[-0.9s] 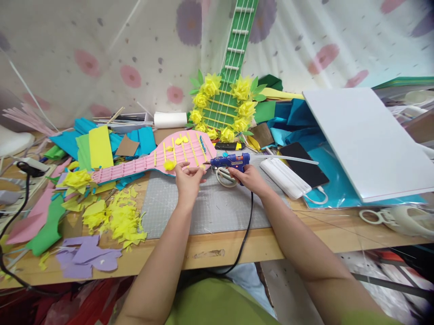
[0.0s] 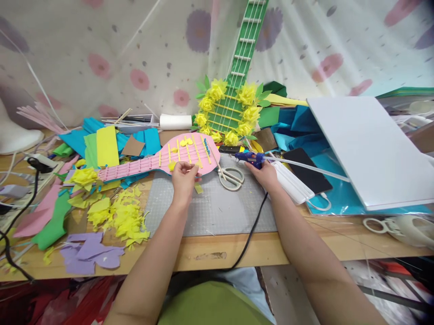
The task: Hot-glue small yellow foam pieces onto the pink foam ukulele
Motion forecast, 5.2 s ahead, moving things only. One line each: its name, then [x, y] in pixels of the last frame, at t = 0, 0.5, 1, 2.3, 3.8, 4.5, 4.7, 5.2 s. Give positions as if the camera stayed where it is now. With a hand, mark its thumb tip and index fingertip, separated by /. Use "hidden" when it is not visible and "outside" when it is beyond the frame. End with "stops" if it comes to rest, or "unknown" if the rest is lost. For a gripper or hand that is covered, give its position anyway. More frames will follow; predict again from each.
small yellow foam piece: [199, 163] [160, 153] [182, 163] [177, 176] [172, 170] [172, 166] stops
thin craft stick: [212, 155] [212, 155] [212, 155] [212, 155] [217, 161] [210, 175] [203, 177] [194, 176]
left hand: [201, 164]/[189, 167] [164, 155]/[152, 153] [183, 164]/[173, 161] [182, 179]/[180, 184] [171, 169]/[175, 174] [175, 170]/[170, 164] [170, 169]/[168, 161] [166, 168]/[166, 162]
right hand: [244, 162]/[251, 165] [251, 178]/[263, 174] [185, 168]/[190, 168] [177, 176]/[180, 177] [213, 171]/[218, 162] [219, 176]/[226, 180] [212, 177]/[215, 180] [207, 177]/[211, 180]

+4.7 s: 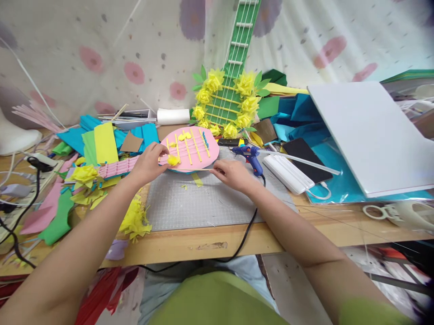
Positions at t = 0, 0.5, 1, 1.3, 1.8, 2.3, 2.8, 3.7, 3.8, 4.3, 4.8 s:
thin craft stick: [202, 170] [192, 169] [192, 169] [194, 168] [195, 166] [193, 166] [192, 167] [189, 168] [190, 168] [196, 166] [215, 145]
left hand: [169, 164]/[167, 156] [165, 163]/[165, 157] [165, 165]/[167, 158] [172, 166]/[172, 158] [171, 165]/[171, 158] [160, 163]/[163, 154] [152, 163]/[156, 154] [154, 166]/[158, 158] [155, 167]/[159, 158] [152, 164]/[156, 156] [148, 153]/[146, 145]
right hand: [211, 170]/[214, 173] [206, 171]/[211, 174] [207, 171]/[211, 174] [212, 169]/[216, 172] [212, 167]/[217, 170] [213, 167]/[217, 170] [212, 166]/[215, 169] [204, 171]/[208, 172] [204, 172]/[208, 173] [214, 168]/[217, 171] [224, 154]/[219, 149]

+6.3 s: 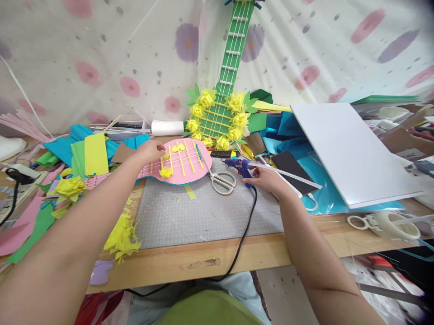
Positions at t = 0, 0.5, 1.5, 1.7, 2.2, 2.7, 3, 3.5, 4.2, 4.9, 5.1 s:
blue hot glue gun: [241, 165] [239, 165] [248, 159] [237, 152] [222, 165] [222, 167] [222, 167] [222, 167] [238, 160] [234, 164] [234, 164]
small yellow foam piece: [165, 156] [165, 156] [159, 158] [166, 158] [188, 165] [191, 166] [191, 166] [191, 167] [188, 169] [172, 158] [172, 161]
left hand: [163, 156]/[165, 153] [161, 156]/[164, 157] [157, 158]/[154, 157] [168, 159]/[164, 156] [188, 165]/[187, 164] [190, 167]/[188, 166] [190, 166]/[189, 166] [191, 168]/[189, 167] [188, 165]/[184, 165] [173, 165]/[171, 151] [174, 167]/[169, 154]
right hand: [243, 179]/[249, 173] [235, 175]/[240, 172] [241, 163]/[243, 166] [230, 159]/[230, 163] [216, 172]/[218, 173] [215, 173]/[216, 174] [214, 174]/[216, 174] [215, 173]/[217, 174] [232, 164]/[238, 166] [228, 184]/[238, 183] [205, 175]/[211, 173]

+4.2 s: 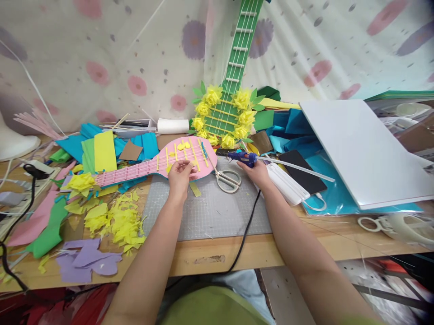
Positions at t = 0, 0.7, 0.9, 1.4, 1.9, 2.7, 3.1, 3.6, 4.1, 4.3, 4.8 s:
small yellow foam piece: [194, 166] [178, 155] [178, 158] [182, 155] [184, 155] [186, 159] [182, 161] [180, 173] [177, 171] stops
left hand: [194, 162]/[190, 162] [179, 162]/[178, 148] [180, 164]/[175, 151] [180, 150]/[171, 146] [184, 153]/[173, 148] [187, 159]/[176, 155] [182, 158]/[169, 158] [149, 161]/[138, 153] [146, 162]/[133, 155] [146, 162]/[133, 154] [152, 163]/[140, 153]
right hand: [238, 162]/[243, 164] [233, 182]/[243, 181] [211, 172]/[216, 170] [181, 157]/[188, 160] [183, 153]/[189, 153] [187, 163]/[192, 159] [183, 160]/[187, 160] [185, 176]/[183, 175] [183, 175]/[181, 174] stops

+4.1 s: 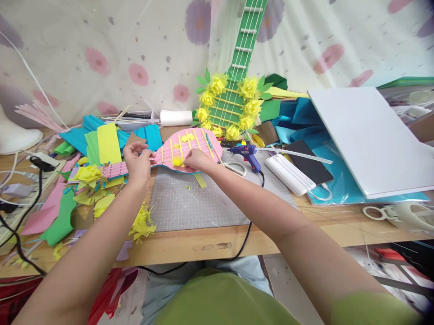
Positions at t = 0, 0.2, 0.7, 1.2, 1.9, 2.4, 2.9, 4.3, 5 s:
thin craft stick: [213, 149] [213, 149] [213, 149] [213, 149] [213, 149] [213, 149] [223, 143] [192, 155] [199, 160]
left hand: [151, 153]/[139, 145] [151, 153]/[139, 145] [158, 153]/[145, 144] [172, 165]/[167, 149] [181, 163]/[182, 160] [178, 163]/[182, 164] stops
right hand: [189, 167]/[186, 165] [188, 167]/[186, 166] [187, 167]/[185, 163] [184, 165]/[184, 159] [183, 155]/[186, 155] [220, 155]/[220, 152] [229, 153]/[227, 150] [207, 147]/[204, 152] [214, 152]/[215, 158]

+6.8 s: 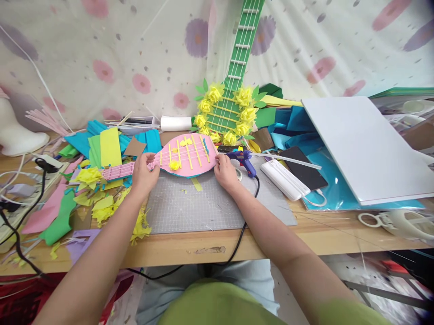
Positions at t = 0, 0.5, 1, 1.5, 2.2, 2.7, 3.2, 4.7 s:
blue hot glue gun: [243, 157] [243, 157] [243, 157] [243, 157] [242, 155] [248, 140] [213, 144] [227, 139]
small yellow foam piece: [174, 151] [174, 151] [174, 151] [175, 148] [169, 142] [177, 144] [187, 148] [186, 148]
left hand: [156, 166]/[155, 157] [170, 150]/[170, 148] [171, 147]/[173, 142] [175, 147]/[171, 141] [170, 145]/[167, 135] [179, 149]/[174, 136] [187, 151]/[181, 139] [188, 155]/[185, 139]
right hand: [218, 165]/[215, 159] [217, 167]/[215, 162] [216, 170]/[216, 161] [241, 175]/[243, 174] [237, 162]/[243, 164] [240, 147]/[241, 153] [208, 153]/[209, 150] [222, 146]/[222, 150]

